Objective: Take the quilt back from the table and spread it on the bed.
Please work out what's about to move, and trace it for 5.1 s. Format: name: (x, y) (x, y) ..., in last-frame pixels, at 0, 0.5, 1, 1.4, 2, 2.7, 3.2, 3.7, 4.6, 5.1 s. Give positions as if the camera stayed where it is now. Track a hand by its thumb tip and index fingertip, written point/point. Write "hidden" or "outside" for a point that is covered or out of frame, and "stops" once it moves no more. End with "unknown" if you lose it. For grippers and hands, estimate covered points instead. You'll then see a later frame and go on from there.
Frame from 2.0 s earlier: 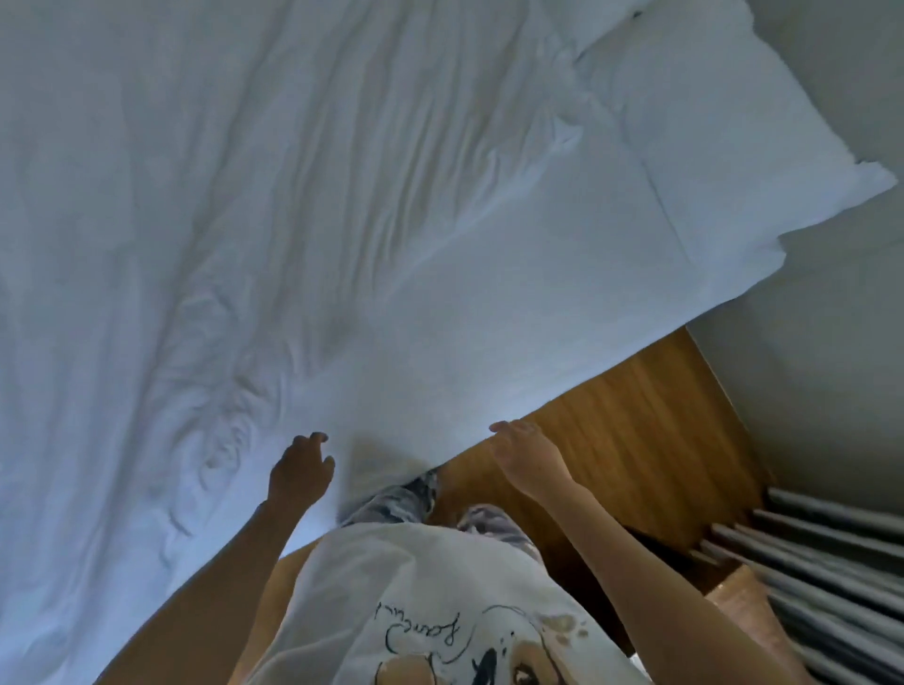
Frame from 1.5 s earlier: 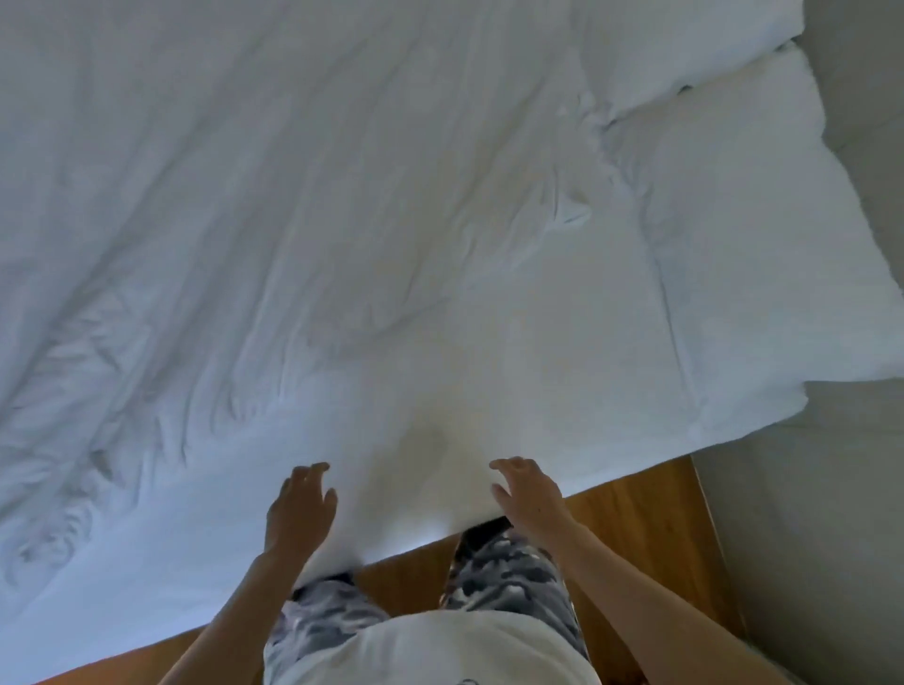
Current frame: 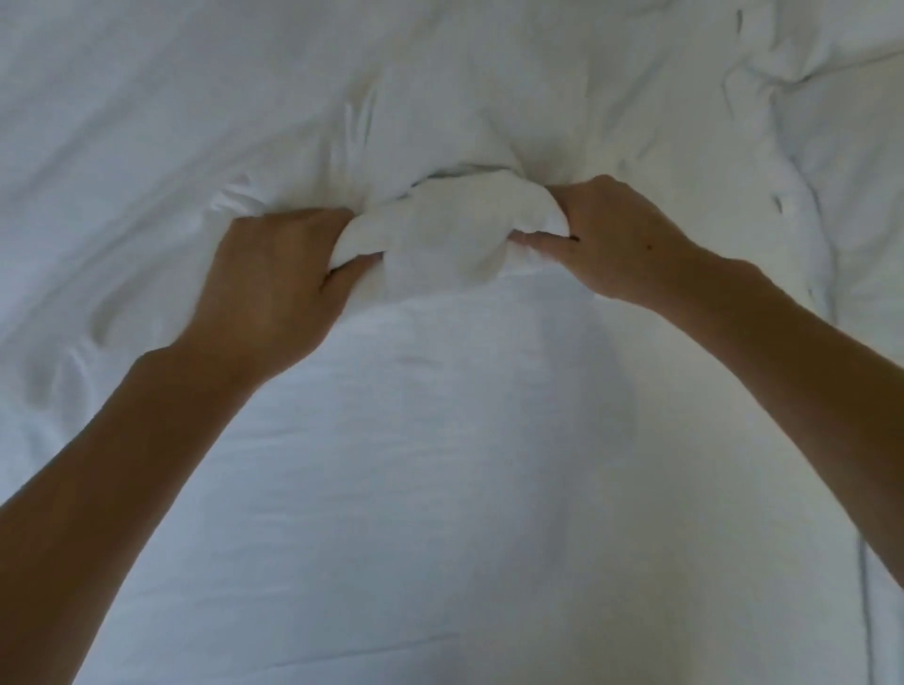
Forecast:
white quilt: (311, 127) (344, 208) (337, 262) (315, 286) (286, 614) (381, 480) (418, 468) (558, 602) (535, 602) outside
left hand: (375, 244)/(344, 264) (485, 358)/(469, 345) (408, 389)/(414, 338) (375, 514)/(383, 439) outside outside outside outside outside outside
right hand: (498, 223)/(507, 205) (674, 326)/(680, 261) (543, 438)/(529, 381) (527, 468)/(521, 424) outside outside/(650, 661) outside outside (724, 593)/(807, 529) outside

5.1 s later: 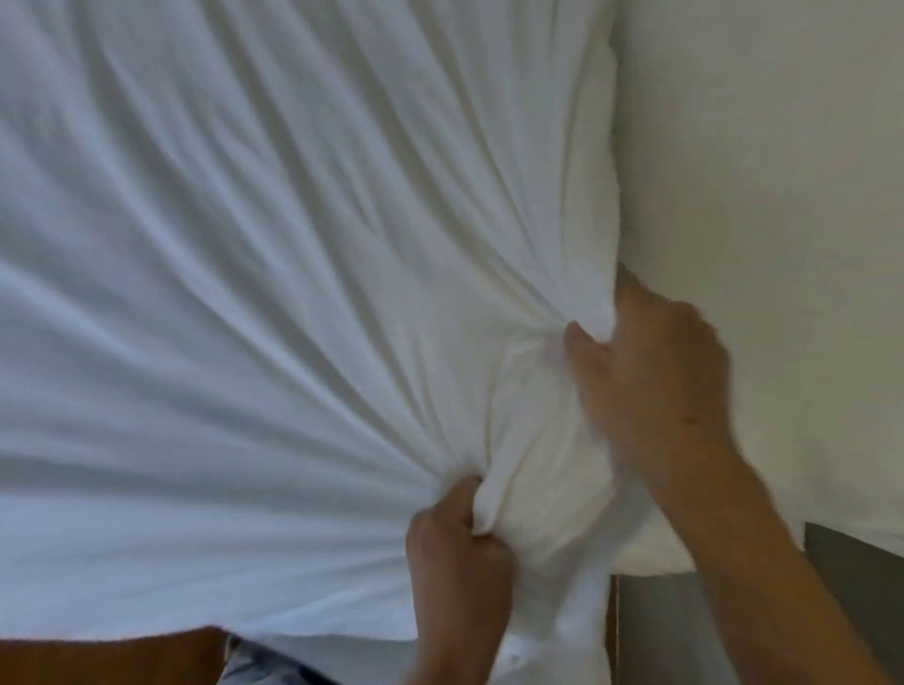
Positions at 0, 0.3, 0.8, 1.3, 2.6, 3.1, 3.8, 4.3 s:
white quilt: (297, 311) (279, 307) (256, 301) (291, 302) (207, 347) (316, 317) (435, 342) (419, 340)

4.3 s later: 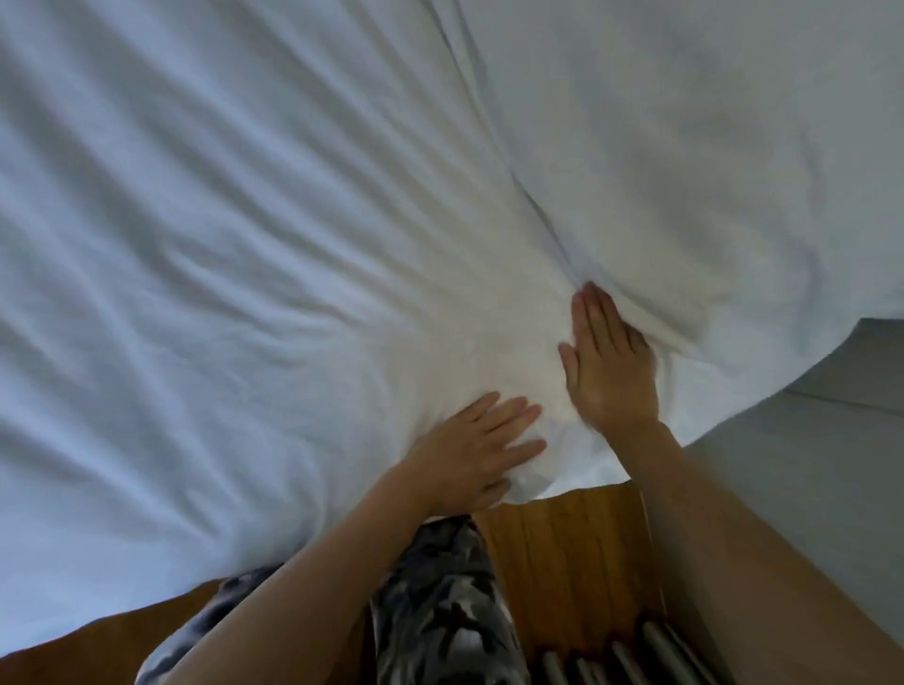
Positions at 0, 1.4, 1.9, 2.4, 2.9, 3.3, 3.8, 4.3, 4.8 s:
white quilt: (353, 254) outside outside outside (95, 55) (95, 55) (95, 55) (95, 55) (174, 4)
left hand: (503, 474)/(529, 438) outside outside outside outside unknown
right hand: (567, 341)/(587, 296) outside outside outside unknown

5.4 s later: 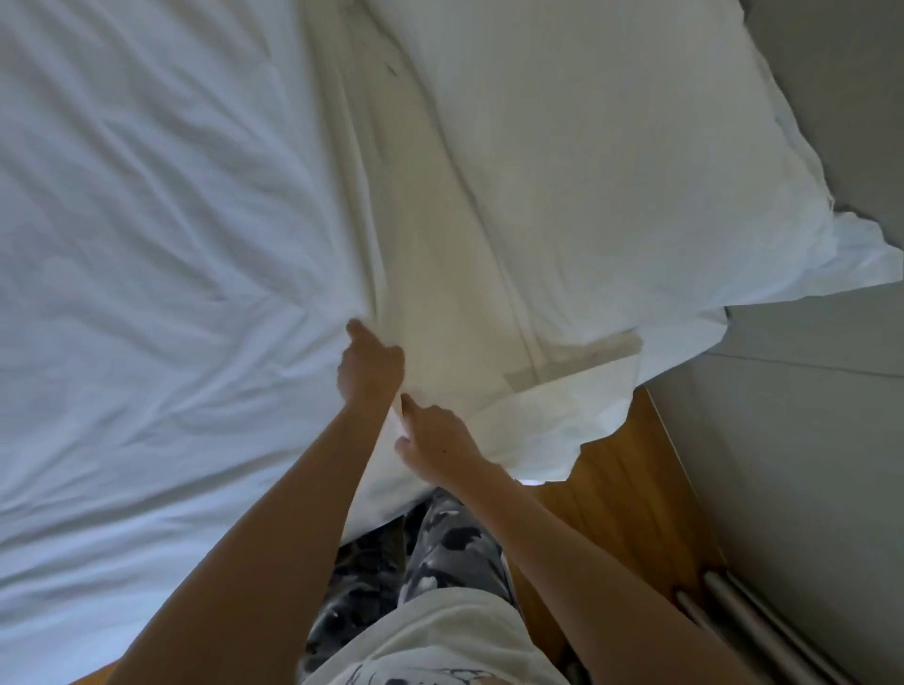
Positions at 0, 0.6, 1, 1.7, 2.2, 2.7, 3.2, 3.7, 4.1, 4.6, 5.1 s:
white quilt: (226, 297) (18, 404) (80, 447) (110, 507) (63, 526) (65, 546) (56, 544) (36, 481) (75, 372) (73, 321) (2, 304)
left hand: (393, 351)/(359, 330) (105, 457)/(120, 431) (42, 498)/(49, 490) (86, 601)/(71, 582) (74, 644)/(60, 616) (69, 672)/(57, 658) (80, 669)/(79, 665) (105, 580)/(97, 553) (127, 393)/(116, 366) outside outside
right hand: (408, 430)/(401, 394) (196, 576)/(208, 568) (97, 659)/(105, 630) outside/(142, 679) (88, 552)/(100, 515) (46, 611)/(40, 577) (58, 624)/(41, 593) (121, 508)/(118, 476) (172, 300)/(185, 258) (101, 304)/(110, 266) (60, 287)/(74, 252)

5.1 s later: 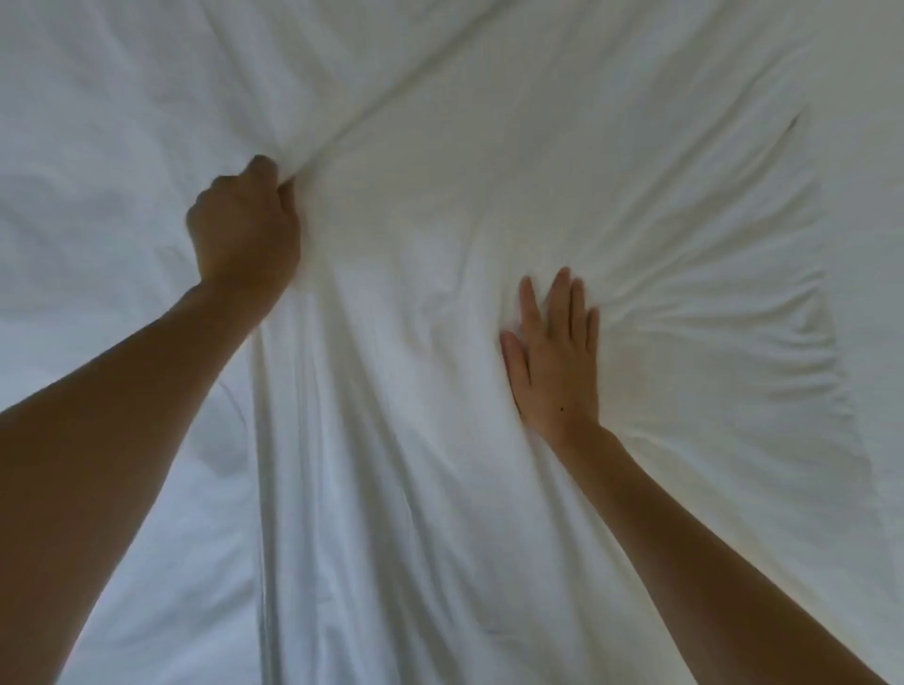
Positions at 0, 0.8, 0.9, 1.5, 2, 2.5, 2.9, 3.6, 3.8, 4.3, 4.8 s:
white quilt: (410, 325) (457, 334) (461, 348) (434, 450) (402, 581) outside outside outside outside outside outside
left hand: (276, 178)/(252, 185) (277, 202)/(221, 159) (408, 232)/(384, 172) (264, 565)/(197, 560) outside outside outside outside outside outside outside
right hand: (510, 329)/(531, 282) (631, 261)/(678, 224) (559, 284)/(601, 244) outside/(291, 661) outside outside outside outside outside outside outside/(4, 622)

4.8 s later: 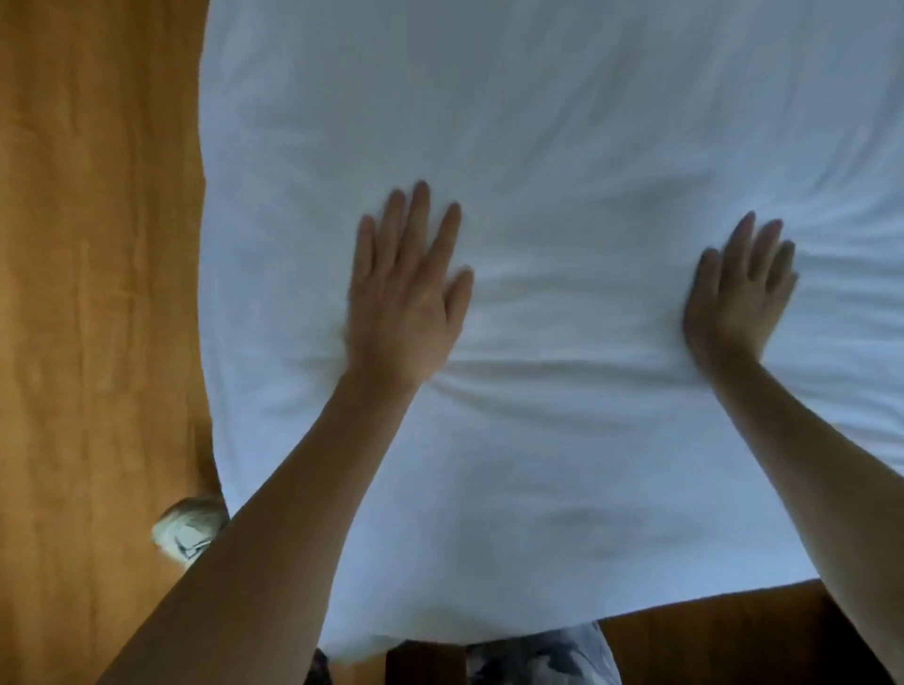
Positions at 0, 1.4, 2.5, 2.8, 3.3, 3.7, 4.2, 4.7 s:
white quilt: (551, 297) outside stops

